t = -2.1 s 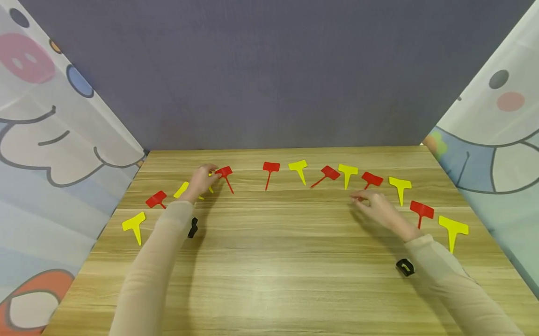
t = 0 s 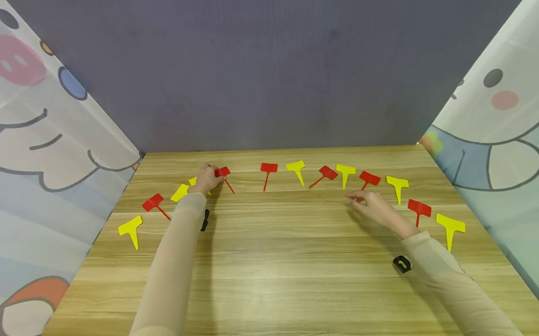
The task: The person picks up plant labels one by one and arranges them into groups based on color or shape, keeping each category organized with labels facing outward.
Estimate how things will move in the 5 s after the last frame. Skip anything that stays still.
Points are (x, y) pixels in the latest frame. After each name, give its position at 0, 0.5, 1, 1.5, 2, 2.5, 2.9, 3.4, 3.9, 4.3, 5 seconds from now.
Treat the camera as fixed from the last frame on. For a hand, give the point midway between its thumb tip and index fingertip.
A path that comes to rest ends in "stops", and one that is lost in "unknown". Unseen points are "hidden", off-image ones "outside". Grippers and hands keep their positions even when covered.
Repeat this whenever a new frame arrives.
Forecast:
red T-shaped plant label: (223, 174) (225, 175) (232, 177) (240, 185) (250, 193) (256, 197) stops
left hand: (217, 174) (220, 169) (226, 173) (235, 181) (246, 190) (252, 194) (253, 196) (253, 194) (253, 194) (254, 193) (255, 201)
right hand: (351, 200) (350, 200) (345, 197) (343, 195) (336, 191) (330, 188) (328, 187) (326, 186) (323, 186) (323, 187) (314, 183)

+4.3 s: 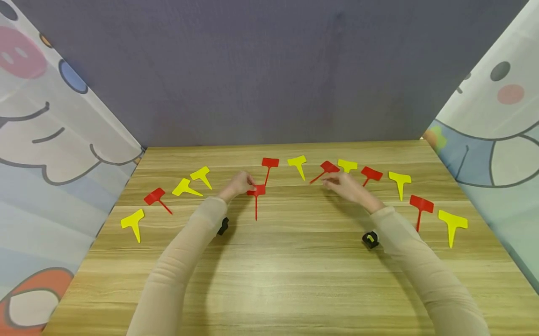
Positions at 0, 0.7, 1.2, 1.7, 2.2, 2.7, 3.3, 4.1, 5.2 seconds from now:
left hand: (256, 188) (256, 196) (256, 203) unknown
right hand: (324, 182) (316, 178) (299, 176) (288, 169) (277, 162) (272, 160) (272, 161) (271, 161) (275, 154)

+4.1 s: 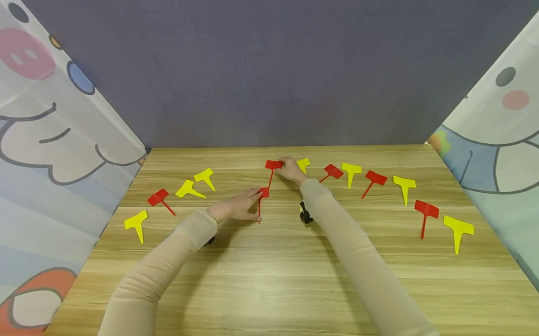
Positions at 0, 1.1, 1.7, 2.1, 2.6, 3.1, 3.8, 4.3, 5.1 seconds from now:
red T-shaped plant label: (274, 166) (275, 164) (277, 159) (281, 162) (283, 174) (282, 184) (280, 192) stops
right hand: (274, 163) (279, 156) (282, 153) (287, 155) (290, 168) (288, 178) (286, 186) (284, 187) (283, 190)

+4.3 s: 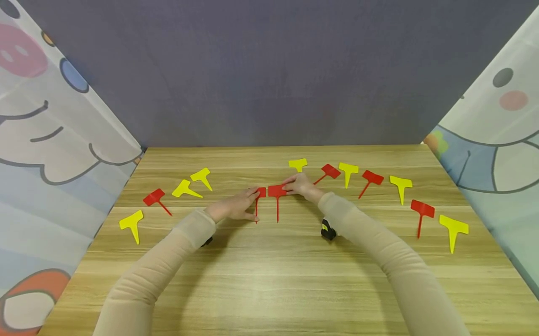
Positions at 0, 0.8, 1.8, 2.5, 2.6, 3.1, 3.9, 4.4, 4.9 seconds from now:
right hand: (282, 187) (280, 190) (277, 195) (277, 199) (276, 199) (286, 189) (316, 170) (327, 168) (327, 168)

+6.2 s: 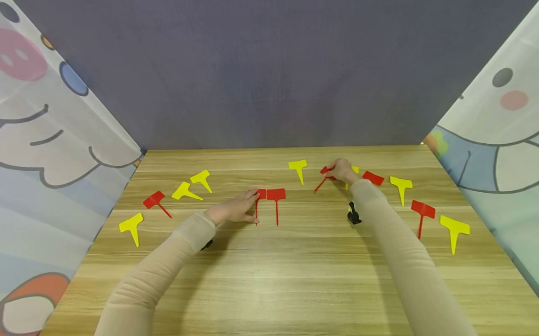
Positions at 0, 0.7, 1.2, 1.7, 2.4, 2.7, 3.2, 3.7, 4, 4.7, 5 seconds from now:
red T-shaped plant label: (328, 173) (327, 171) (328, 172) (323, 174) (308, 184) (303, 188) (299, 191) (297, 193) stops
right hand: (328, 172) (326, 170) (326, 167) (322, 168) (305, 177) (300, 183) (295, 187) (293, 189) stops

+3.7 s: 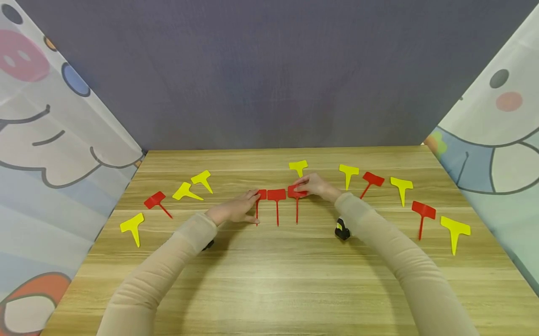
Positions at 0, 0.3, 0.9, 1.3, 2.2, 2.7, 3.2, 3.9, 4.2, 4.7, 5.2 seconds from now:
right hand: (294, 189) (293, 190) (292, 191) (292, 192) (292, 192) (297, 187) (309, 188) (332, 187) (341, 185) (359, 180) (369, 177)

